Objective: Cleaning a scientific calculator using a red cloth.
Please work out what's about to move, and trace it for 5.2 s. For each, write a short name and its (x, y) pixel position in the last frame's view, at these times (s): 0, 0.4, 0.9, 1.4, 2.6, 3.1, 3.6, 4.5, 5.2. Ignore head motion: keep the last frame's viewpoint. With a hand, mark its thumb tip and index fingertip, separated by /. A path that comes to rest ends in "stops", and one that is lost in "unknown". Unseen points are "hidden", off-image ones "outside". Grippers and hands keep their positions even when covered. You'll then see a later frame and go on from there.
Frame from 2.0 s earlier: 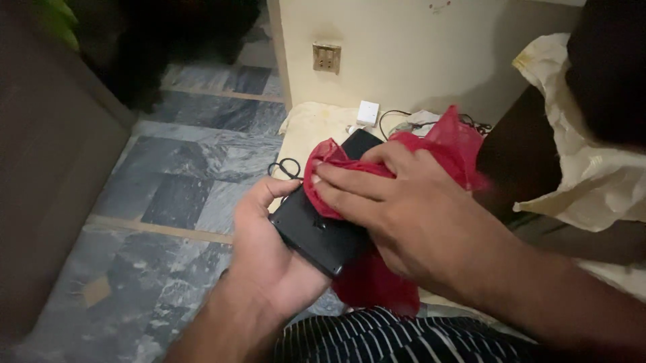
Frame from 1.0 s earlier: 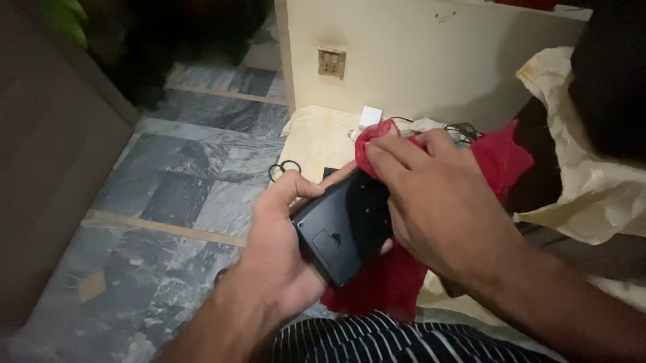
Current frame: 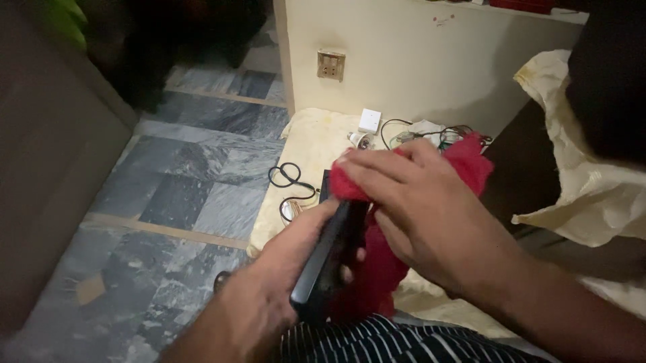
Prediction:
black scientific calculator: (329, 252) (329, 256) (323, 264) (323, 255) (332, 255) (336, 252) (334, 254) (324, 251) (330, 255)
red cloth: (384, 237) (384, 246) (381, 256) (376, 257) (382, 249) (389, 246) (382, 246) (383, 238) (383, 241)
left hand: (338, 195)/(359, 222) (346, 199)/(356, 240) (342, 204)/(358, 237) (346, 195)/(361, 224) (357, 193)/(368, 223) (360, 193)/(372, 223) (356, 193)/(368, 223) (350, 189)/(366, 222) (354, 195)/(369, 230)
right hand: (378, 215)/(344, 169) (382, 217)/(352, 167) (373, 234)/(335, 186) (377, 232)/(344, 185) (391, 235)/(351, 188) (397, 229)/(359, 183) (396, 232)/(357, 186) (392, 238)/(367, 170) (396, 234)/(358, 178)

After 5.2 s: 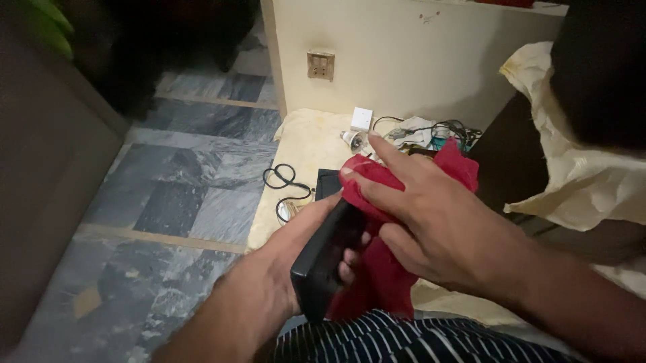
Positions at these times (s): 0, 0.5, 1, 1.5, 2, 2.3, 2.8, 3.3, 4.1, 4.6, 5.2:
black scientific calculator: (327, 250) (340, 251) (332, 260) (331, 253) (322, 262) (326, 257) (324, 261) (325, 260) (315, 257) (315, 253) (315, 263)
red cloth: (378, 232) (390, 237) (373, 241) (385, 236) (373, 239) (377, 231) (377, 230) (377, 235) (372, 227) (373, 229) (354, 248)
left hand: (347, 190)/(364, 223) (364, 193)/(375, 221) (354, 200)/(367, 226) (353, 196)/(366, 224) (348, 205)/(360, 233) (349, 204)/(364, 231) (352, 200)/(362, 232) (351, 203)/(361, 235) (341, 198)/(354, 232) (337, 195)/(355, 223) (348, 193)/(367, 224)
right hand: (390, 225)/(351, 172) (398, 228)/(364, 170) (387, 248)/(345, 192) (391, 227)/(357, 164) (389, 244)/(346, 185) (389, 231)/(352, 176) (388, 232)/(349, 180) (389, 231)/(354, 174) (384, 233)/(342, 171) (383, 224)/(346, 162) (359, 252)/(312, 204)

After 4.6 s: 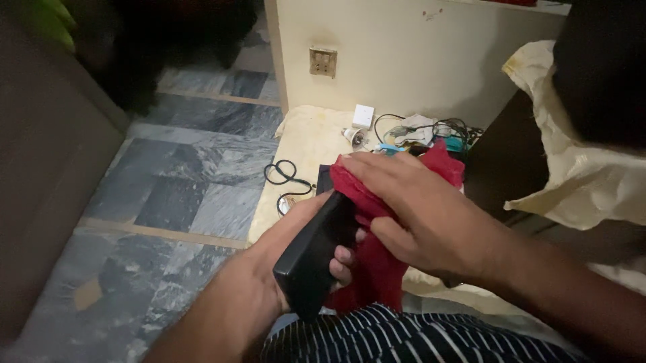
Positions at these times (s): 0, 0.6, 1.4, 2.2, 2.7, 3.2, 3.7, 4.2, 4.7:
black scientific calculator: (316, 248) (315, 257) (321, 267) (321, 259) (328, 241) (337, 221) (329, 223) (331, 219) (324, 233)
red cloth: (373, 224) (354, 242) (347, 244) (360, 240) (363, 236) (374, 229) (371, 229) (368, 227) (355, 227)
left hand: (338, 190)/(356, 218) (349, 188)/(368, 219) (336, 177)/(355, 198) (348, 205)/(362, 222) (348, 184)/(376, 216) (330, 167)/(380, 198) (306, 166)/(367, 190) (284, 162)/(353, 190) (273, 154)/(327, 153)
right hand: (383, 219)/(347, 157) (360, 246)/(313, 199) (367, 249)/(306, 199) (359, 242)/(309, 198) (409, 214)/(351, 185) (399, 195)/(359, 171) (391, 194)/(359, 176) (388, 198)/(345, 167) (367, 219)/(314, 157)

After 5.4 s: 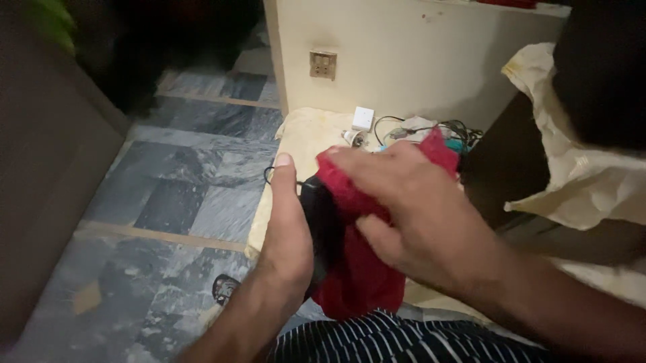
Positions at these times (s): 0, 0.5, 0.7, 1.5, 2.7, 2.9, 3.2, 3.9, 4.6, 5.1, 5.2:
black scientific calculator: (320, 230) (324, 230) (324, 230) (328, 223) (325, 230) (322, 240) (326, 233) (322, 216) (321, 239) (323, 236) (324, 235)
left hand: (282, 160)/(338, 158) (287, 158)/(342, 158) (286, 151)/(335, 156) (289, 155)/(336, 153) (286, 160)/(333, 167) (289, 165)/(338, 167) (289, 164)/(328, 172) (273, 157)/(328, 152) (289, 170)/(336, 168) (285, 165)/(333, 173) (287, 167)/(329, 179)
right hand: (367, 213)/(332, 154) (361, 210)/(333, 149) (361, 208)/(334, 147) (365, 195)/(346, 154) (371, 184)/(336, 155) (360, 202)/(322, 170) (377, 185)/(345, 162) (358, 189)/(345, 196) (345, 202)/(300, 166) (353, 195)/(313, 165) (363, 189)/(327, 162)

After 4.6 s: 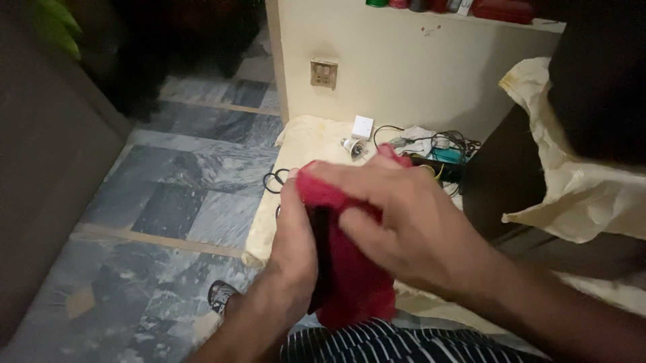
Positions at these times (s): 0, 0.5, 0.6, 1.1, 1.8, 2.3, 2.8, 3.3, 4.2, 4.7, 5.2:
black scientific calculator: (322, 247) (325, 244) (326, 243) (324, 240) (324, 245) (323, 258) (316, 258) (312, 257) (320, 254) (309, 252) (313, 254)
red cloth: (353, 250) (361, 252) (364, 251) (359, 250) (357, 249) (351, 250) (357, 249) (353, 248) (363, 247) stops
left hand: (293, 177)/(339, 177) (289, 172)/(336, 181) (291, 174)/(332, 187) (295, 168)/(341, 185) (289, 165)/(338, 177) (292, 161)/(338, 187) (338, 191)/(365, 220) (334, 195)/(356, 223) (338, 189)/(368, 224) (327, 181)/(364, 205) (325, 183)/(345, 218)
right hand: (349, 211)/(306, 174) (356, 204)/(318, 174) (366, 198)/(331, 171) (362, 195)/(343, 188) (350, 199)/(314, 168) (355, 202)/(318, 174) (353, 218)/(321, 175) (361, 194)/(325, 177) (364, 202)/(362, 181) (352, 189)/(341, 183) (361, 189)/(346, 190)

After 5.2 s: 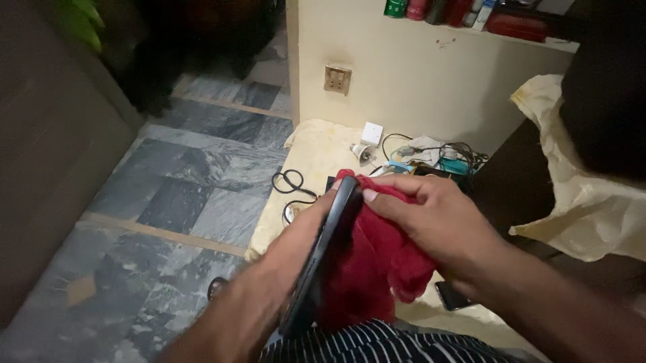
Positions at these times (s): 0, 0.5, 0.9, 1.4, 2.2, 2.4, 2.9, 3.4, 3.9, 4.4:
black scientific calculator: (322, 255) (317, 258) (320, 259) (325, 254) (325, 242) (323, 243) (328, 238) (327, 263) (315, 255) (328, 247)
red cloth: (373, 247) (362, 243) (360, 254) (362, 260) (366, 257) (364, 254) (365, 253) (359, 254) (363, 248) (373, 242)
left hand: (338, 186)/(356, 222) (341, 208)/(367, 228) (346, 214)/(369, 234) (365, 197)/(389, 217) (346, 192)/(363, 209) (348, 191)/(362, 209) (360, 197)/(372, 215) (362, 218)/(373, 235) (344, 260)/(349, 238) (346, 211)/(375, 227)
right hand: (374, 194)/(358, 194) (369, 195)/(347, 175) (363, 215)/(329, 194) (359, 227)/(320, 202) (351, 218)/(318, 191) (349, 230)/(311, 200) (356, 213)/(321, 188) (346, 235)/(313, 212) (352, 233)/(322, 207) (362, 211)/(340, 201)

